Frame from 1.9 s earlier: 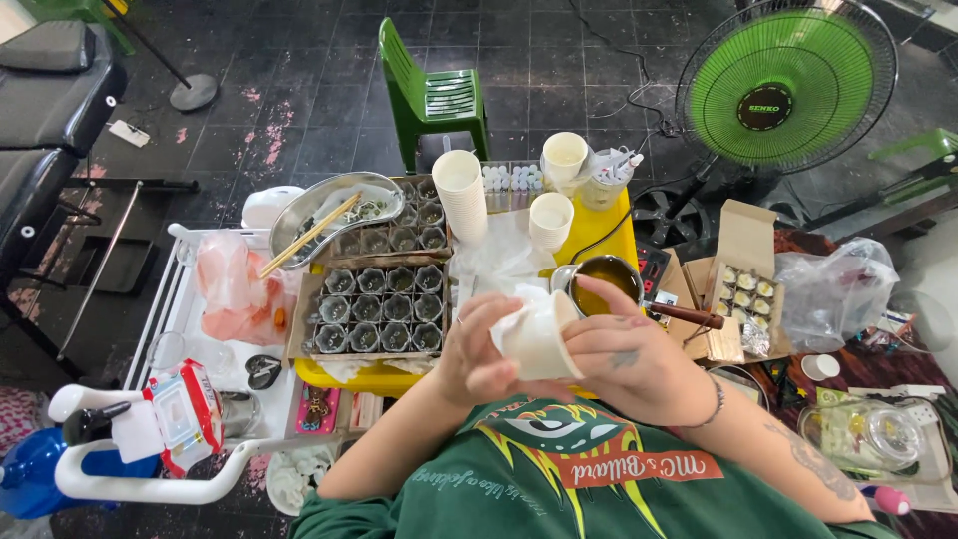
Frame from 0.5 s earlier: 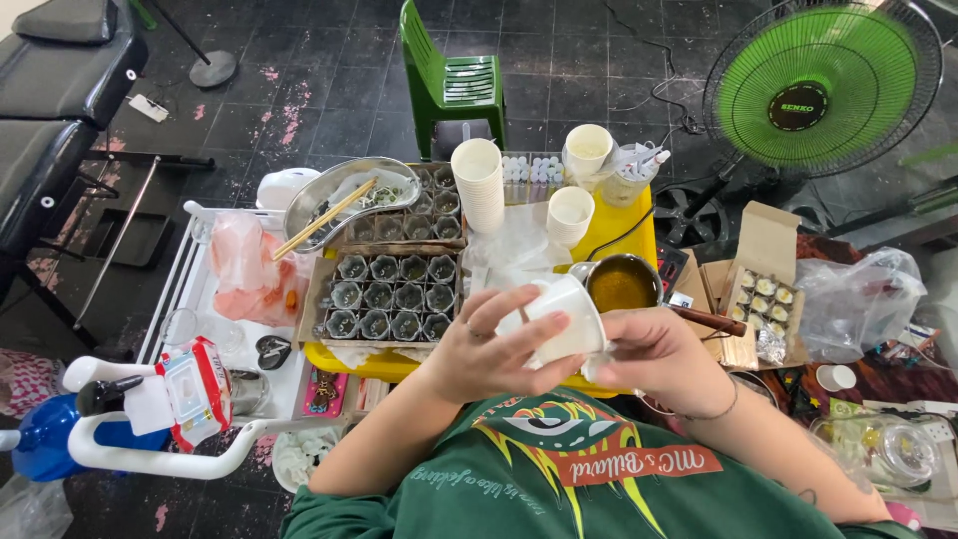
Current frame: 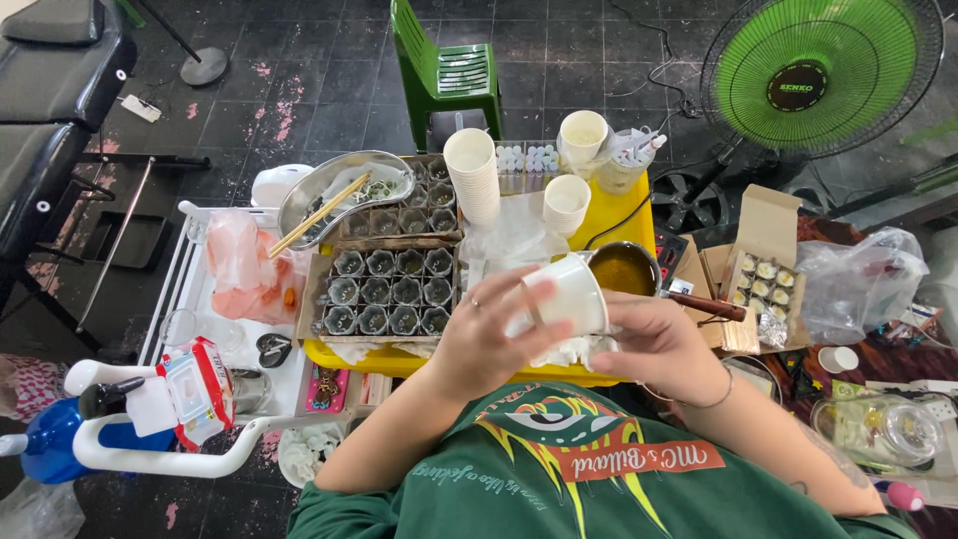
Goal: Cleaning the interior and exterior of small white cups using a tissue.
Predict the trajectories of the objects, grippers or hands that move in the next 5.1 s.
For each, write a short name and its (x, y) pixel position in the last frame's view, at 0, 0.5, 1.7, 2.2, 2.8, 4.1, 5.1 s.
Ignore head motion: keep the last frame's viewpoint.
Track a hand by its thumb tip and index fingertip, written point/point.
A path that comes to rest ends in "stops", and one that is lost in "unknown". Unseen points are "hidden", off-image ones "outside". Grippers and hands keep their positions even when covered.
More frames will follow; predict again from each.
small white paper cup: (566, 299) (556, 313) (542, 310) (554, 344) (529, 293) (471, 131) (470, 143)
crumpled white tissue: (596, 350) (616, 355) (541, 345) (590, 344) (633, 343) (636, 350) (617, 359)
left hand: (554, 335)/(571, 324) (559, 353)/(552, 290) (525, 356)/(527, 342) (525, 355)/(536, 384) (505, 314)/(509, 332) (479, 163)/(476, 160) (565, 214)/(565, 209)
right hand: (592, 367)/(573, 328) (583, 372)/(570, 344) (536, 334)/(541, 263) (576, 375)/(529, 309) (652, 359)/(648, 332) (661, 366)/(657, 333) (638, 371)/(623, 348)

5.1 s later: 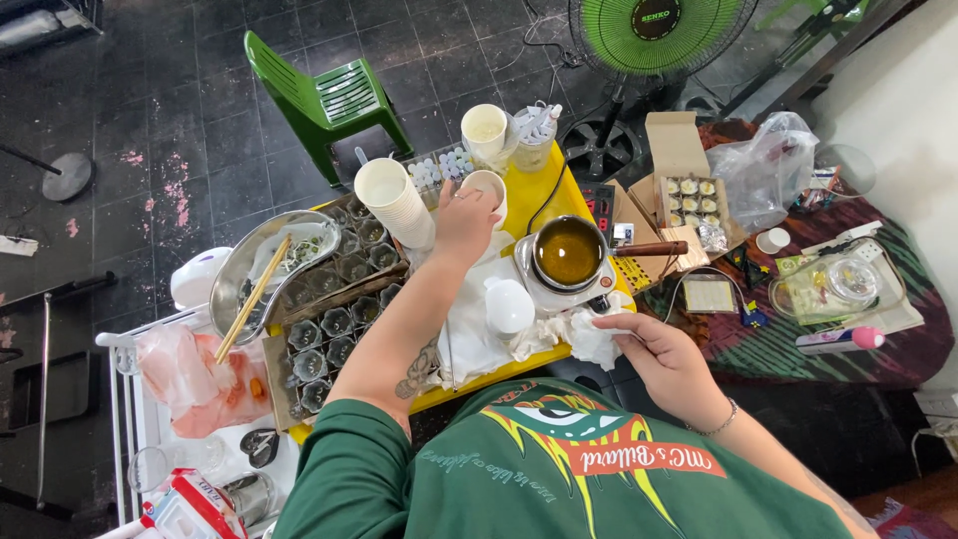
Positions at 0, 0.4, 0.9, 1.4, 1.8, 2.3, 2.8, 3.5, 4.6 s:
small white paper cup: (484, 192) (476, 200) (455, 255) (450, 263) (441, 261) (461, 326) (469, 345) (456, 370) (468, 354)
crumpled white tissue: (597, 338) (589, 355) hidden hidden hidden (517, 299) hidden hidden hidden
left hand: (493, 216)/(492, 211) (486, 223)/(477, 225) (454, 268)/(454, 231) (453, 275)/(449, 240) (453, 277)/(430, 232) (484, 352)/(436, 280) (492, 366)/(463, 326) (432, 320)/(478, 314) (405, 349)/(468, 290)
right hand: (620, 341)/(599, 326) (597, 342)/(577, 341) (489, 357)/(478, 275) (478, 353)/(485, 308) (496, 357)/(482, 272) (545, 317)/(545, 296) (509, 354)/(480, 346) (510, 390)/(464, 391) (496, 386)/(465, 378)

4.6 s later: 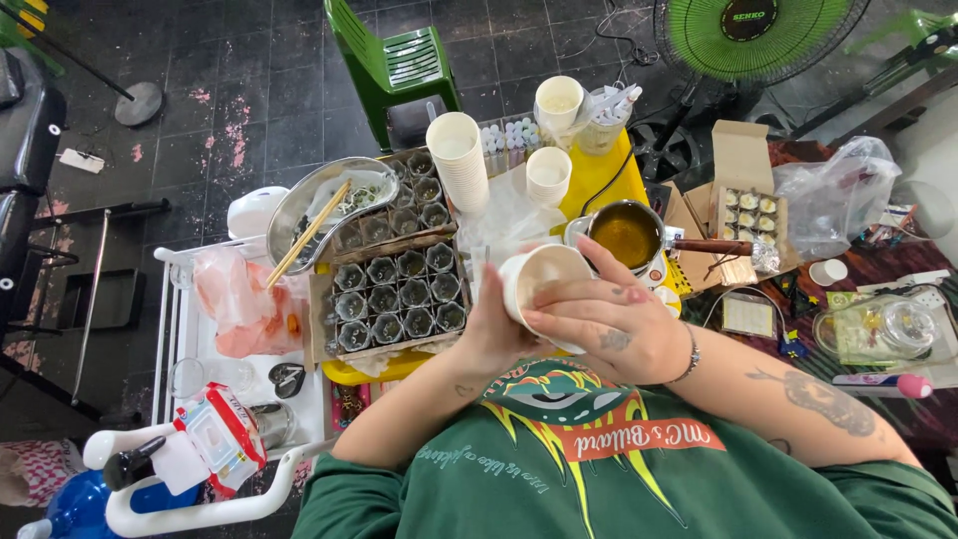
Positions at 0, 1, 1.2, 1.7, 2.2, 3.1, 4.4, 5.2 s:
small white paper cup: (545, 290) (539, 301) (533, 295) (541, 301) (538, 273) (559, 279) (585, 297) (610, 297)
crumpled white tissue: hidden hidden hidden hidden (596, 320) (587, 288) hidden hidden
left hand: (473, 285)/(535, 244) (506, 263)/(554, 272) (508, 277)/(542, 269) (519, 294)/(541, 273) (530, 288)/(530, 259) (556, 302)/(555, 290) (570, 326)/(573, 315) (573, 335)/(596, 327)
right hand: (558, 333)/(534, 316) (574, 319)/(544, 303) (565, 315)/(553, 305) (593, 328)/(560, 325) (586, 317)/(564, 306) (607, 280)/(595, 258) (614, 298)/(584, 259) (626, 256)/(582, 246)

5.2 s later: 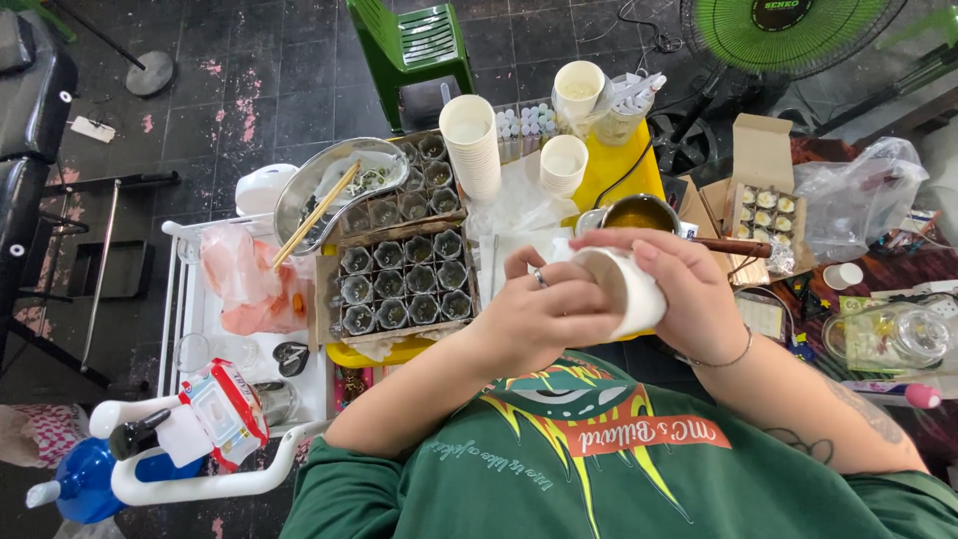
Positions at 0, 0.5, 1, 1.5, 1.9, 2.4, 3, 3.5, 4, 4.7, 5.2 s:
small white paper cup: (620, 292) (474, 97) (463, 111) (468, 118) (479, 109) stops
crumpled white tissue: hidden (695, 294) (669, 333) (621, 298) (625, 299) (609, 307) hidden hidden hidden hidden hidden
orange and white plastic tissue pack: (256, 281) (256, 281) (256, 281) (256, 281) (256, 281) (256, 281) (231, 283) (269, 272) (263, 261) (249, 251) (262, 264)
left hand: (580, 329)/(604, 323) (494, 137)/(495, 126) (495, 129)/(484, 130) (509, 145)/(490, 125) (476, 221)/(468, 168) (439, 280)/(436, 255) (185, 290)/(175, 279) (266, 288)/(268, 288) (277, 270)/(278, 270) (259, 242)/(247, 239) (282, 269)/(277, 265)
right hand: (640, 251)/(595, 239) (723, 274)/(699, 256) (656, 333)/(652, 324) (621, 322)/(605, 304) (637, 322)/(617, 307) (616, 331)/(610, 321) (488, 348)/(471, 335) (445, 310)/(428, 297) (441, 299)/(429, 290) (445, 305)/(435, 303) (455, 308)/(444, 306)

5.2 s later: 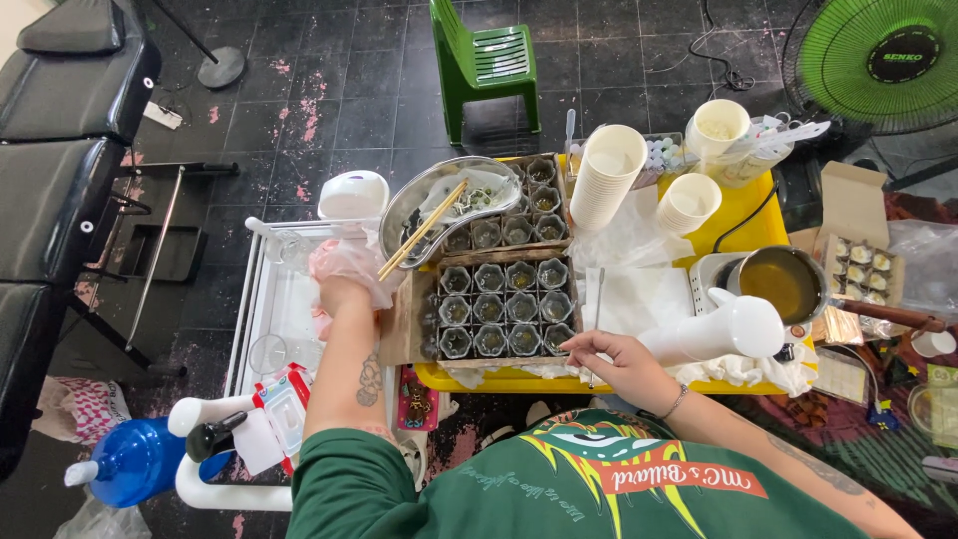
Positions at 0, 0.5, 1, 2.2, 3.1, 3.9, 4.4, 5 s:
small white paper cup: (693, 198) (693, 198) (693, 198) (706, 199) (674, 200) (670, 235) (682, 238) (680, 236)
white tissue sheet: hidden (349, 273) (335, 284) outside (922, 381) (804, 365) (758, 352) (755, 350)
orange and white plastic tissue pack: (344, 275) (355, 306) (352, 290) stops
left hand: (374, 286)/(367, 281) (344, 293)/(339, 289) (314, 260)/(305, 258) (749, 216)/(751, 197) (721, 223)/(718, 213) (729, 248)/(758, 215) (741, 246)/(783, 221) (746, 251)/(779, 218)
right hand: (579, 356)/(565, 352) (588, 363)/(574, 356) (614, 385)/(595, 376) outside (947, 341)/(936, 346) (791, 361)/(797, 254) (756, 324)/(750, 284) (751, 324)/(745, 278)

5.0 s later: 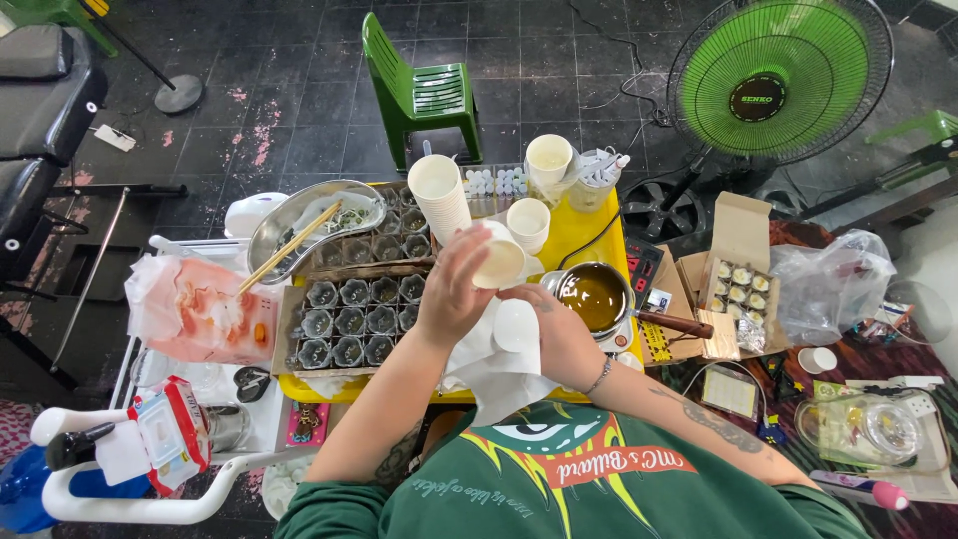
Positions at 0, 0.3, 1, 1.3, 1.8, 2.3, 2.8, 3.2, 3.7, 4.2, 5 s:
small white paper cup: (495, 260) (454, 262) (425, 353) (401, 364) (363, 380) (361, 354) (357, 358) (345, 365) (355, 378) (360, 364) (342, 357)
white tissue sheet: (501, 374) (541, 384) (448, 290) (362, 337) (394, 360) (422, 333) (422, 347) (393, 348) (387, 358) (429, 352) (392, 345)
left hand: (504, 277)/(489, 248) (476, 288)/(433, 234) (440, 404)/(429, 312) (406, 403)/(399, 316) (387, 403)/(378, 340) (347, 348)/(380, 317) (328, 350)/(374, 320) (345, 370)/(372, 319) (351, 376)/(386, 332) (344, 363)/(381, 328) (316, 350)/(364, 320)
right hand: (502, 348)/(499, 304) (549, 365)/(552, 330) (489, 303)/(496, 286) (383, 445)/(375, 375) (418, 409)/(387, 377) (363, 465)/(391, 389) (375, 468)/(394, 385) (378, 439)/(368, 374) (340, 451)/(347, 381) (365, 441)/(386, 386) (345, 442)/(359, 387)

